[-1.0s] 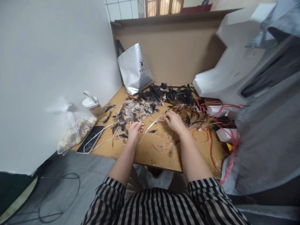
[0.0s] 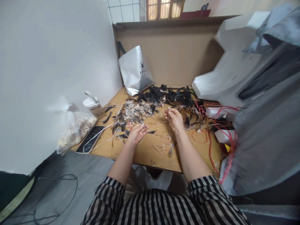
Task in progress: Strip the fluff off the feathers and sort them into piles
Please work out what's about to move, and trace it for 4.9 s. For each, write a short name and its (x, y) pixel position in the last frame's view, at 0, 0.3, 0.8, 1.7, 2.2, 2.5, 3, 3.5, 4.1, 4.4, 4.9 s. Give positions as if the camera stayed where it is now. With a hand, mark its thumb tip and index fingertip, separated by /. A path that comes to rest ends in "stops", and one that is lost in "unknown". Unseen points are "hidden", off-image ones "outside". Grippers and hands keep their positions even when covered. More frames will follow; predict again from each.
small brown feather: (163, 113) (157, 119) (150, 122) hidden hidden hidden hidden hidden hidden hidden hidden
small brown feather: hidden hidden hidden hidden hidden hidden (155, 129) (154, 128) (154, 126) (149, 124) (147, 124)
right hand: (169, 112)/(169, 111) (162, 116)/(161, 115) (154, 121)/(153, 120) (148, 129)/(147, 129) (149, 125)/(149, 126) (148, 125)/(150, 126) (158, 130)/(157, 129) (161, 130)/(159, 130) (157, 127)/(157, 127) (152, 125)/(153, 124) (148, 124)/(149, 125)

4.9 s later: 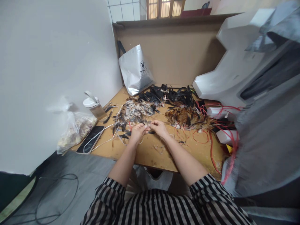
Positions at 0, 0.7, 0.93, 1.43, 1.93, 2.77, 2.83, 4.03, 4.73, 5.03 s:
small brown feather: hidden hidden hidden hidden (166, 131) (157, 123) (156, 121) (154, 127) (149, 122) (147, 123)
right hand: (149, 125)/(150, 125) (150, 126)/(151, 126) (151, 125)/(151, 126) (154, 126)/(154, 125) (169, 131)/(168, 131) (159, 123)/(159, 124) (159, 121)/(160, 122) (156, 129)/(155, 130) (152, 122)/(152, 123) (148, 126)/(149, 125)

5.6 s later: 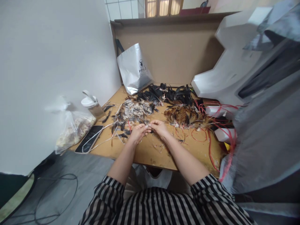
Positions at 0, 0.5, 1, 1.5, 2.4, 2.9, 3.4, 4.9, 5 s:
small black feather: (151, 131) (151, 131) (151, 129) (153, 127) (151, 122) (150, 122) hidden hidden hidden
right hand: (149, 125)/(150, 125) (153, 127)/(153, 127) (156, 129)/(156, 130) (158, 128)/(158, 128) (151, 124)/(152, 126) (150, 124)/(152, 126) (153, 121)/(153, 122) (147, 123)/(146, 123) (147, 123)/(146, 123)

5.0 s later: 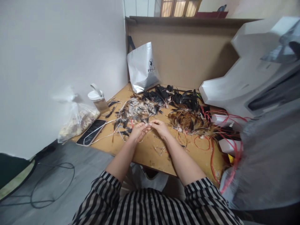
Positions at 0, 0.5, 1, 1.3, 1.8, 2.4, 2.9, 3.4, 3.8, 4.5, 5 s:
bunch of brown and grey feathers: (144, 119) (143, 118) (143, 118) (144, 118) (145, 118) (141, 117) (121, 115) (121, 119) (123, 119) (131, 111) (133, 113)
tuft of dark feathers: (125, 133) (125, 133) (125, 133) (125, 133) (125, 133) (125, 133) (130, 131) (131, 126) (147, 120) (153, 117) (154, 118)
red string: (132, 124) (132, 124) (132, 124) (132, 124) (132, 124) (132, 124) (132, 124) (134, 137) (148, 122) (151, 123) (156, 122)
left hand: (148, 125)/(147, 125) (148, 124)/(145, 125) (147, 124)/(145, 124) (148, 125)/(147, 125) (149, 126)/(148, 126) (145, 123)/(145, 124) (117, 119)/(116, 118) (118, 124)/(117, 123) (122, 124)/(122, 124) (133, 116)/(132, 115) (133, 119)/(133, 119)
right hand: (150, 124)/(149, 123) (150, 124)/(149, 124) (150, 122)/(150, 124) (151, 122)/(150, 123) (150, 123)/(150, 122) (150, 123)/(149, 122) (134, 134)/(133, 128) (134, 125)/(135, 127) (148, 115)/(148, 116) (153, 117)/(154, 116) (155, 116)/(155, 116)

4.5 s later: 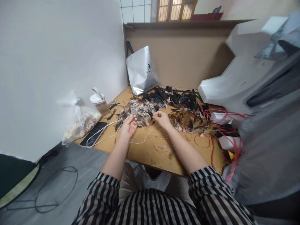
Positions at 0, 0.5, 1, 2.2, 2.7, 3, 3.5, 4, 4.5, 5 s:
bunch of brown and grey feathers: (131, 112) (134, 114) (132, 114) (134, 116) (133, 114) (138, 114) (142, 118) (147, 120) (145, 118) (141, 116)
white string: (138, 143) (138, 143) (138, 143) (138, 143) (140, 138) (141, 136) (144, 135) stops
tuft of dark feathers: (152, 117) (154, 118) (154, 109) (150, 128) (153, 127) stops
red string: (151, 123) (156, 122) hidden (157, 117) stops
left hand: (133, 117)/(133, 116) (134, 120)/(133, 119) (131, 119)/(131, 119) (136, 122)/(135, 121) (134, 120)/(133, 119) (142, 120)/(141, 119) (146, 123)/(146, 124) (151, 126)/(151, 127) (149, 125)/(149, 127) (144, 122)/(143, 123)
right hand: (153, 117)/(153, 116) (154, 117)/(155, 116) (154, 113)/(152, 110) (152, 134)/(149, 131) (134, 143)/(132, 143) (153, 129)/(155, 130) (157, 122)/(156, 125) (153, 124)/(154, 126) (156, 122)/(155, 123) (156, 132)/(159, 132)

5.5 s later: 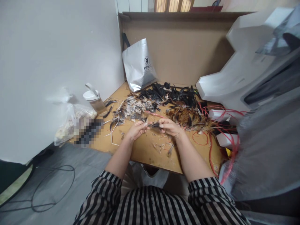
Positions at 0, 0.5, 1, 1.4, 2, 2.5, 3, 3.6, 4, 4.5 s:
bunch of brown and grey feathers: (143, 118) (143, 117) (145, 117) (146, 118) (137, 114) (136, 114) (141, 115) (136, 114) (139, 115) (142, 115)
tuft of dark feathers: (155, 125) (151, 120) (153, 118) (151, 118) hidden hidden hidden hidden hidden hidden
left hand: (147, 125)/(146, 126) (145, 123)/(144, 124) (147, 124)/(147, 125) (149, 125)/(149, 126) (141, 119)/(140, 121) (141, 119)/(140, 121) (145, 121)/(143, 124) (140, 119)/(138, 120) (142, 120)/(140, 122) (145, 122)/(144, 123)
right hand: (160, 126)/(160, 126) (153, 122)/(152, 121) (153, 121)/(155, 124) (150, 122)/(152, 124) (155, 123)/(154, 123) (151, 122)/(151, 122) (151, 120)/(150, 120) (148, 123)/(147, 120) (145, 122)/(145, 122) (147, 120)/(148, 120)

